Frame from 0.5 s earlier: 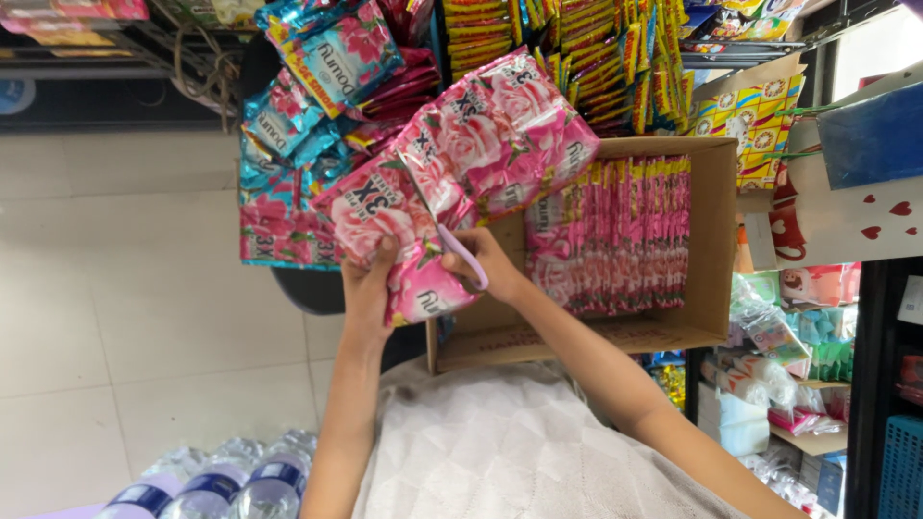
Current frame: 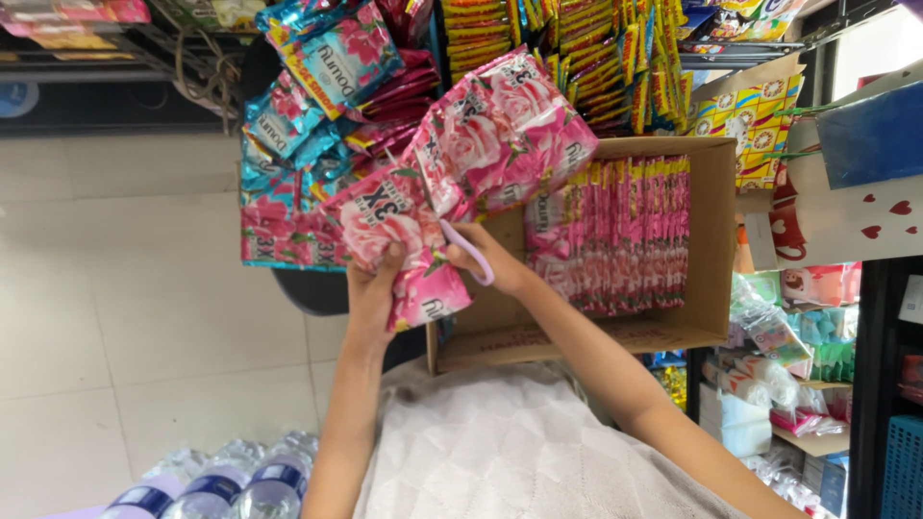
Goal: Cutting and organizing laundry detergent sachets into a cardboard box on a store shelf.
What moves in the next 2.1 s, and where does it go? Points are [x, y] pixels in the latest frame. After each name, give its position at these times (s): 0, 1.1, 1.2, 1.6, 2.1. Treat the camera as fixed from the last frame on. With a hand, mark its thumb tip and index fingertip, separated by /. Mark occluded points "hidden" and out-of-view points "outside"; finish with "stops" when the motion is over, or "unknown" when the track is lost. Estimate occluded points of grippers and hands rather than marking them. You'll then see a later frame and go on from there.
right hand: [449, 253]/[441, 229] [440, 255]/[442, 251] [439, 256]/[442, 252] [439, 254]/[438, 252] [443, 249]/[437, 238]

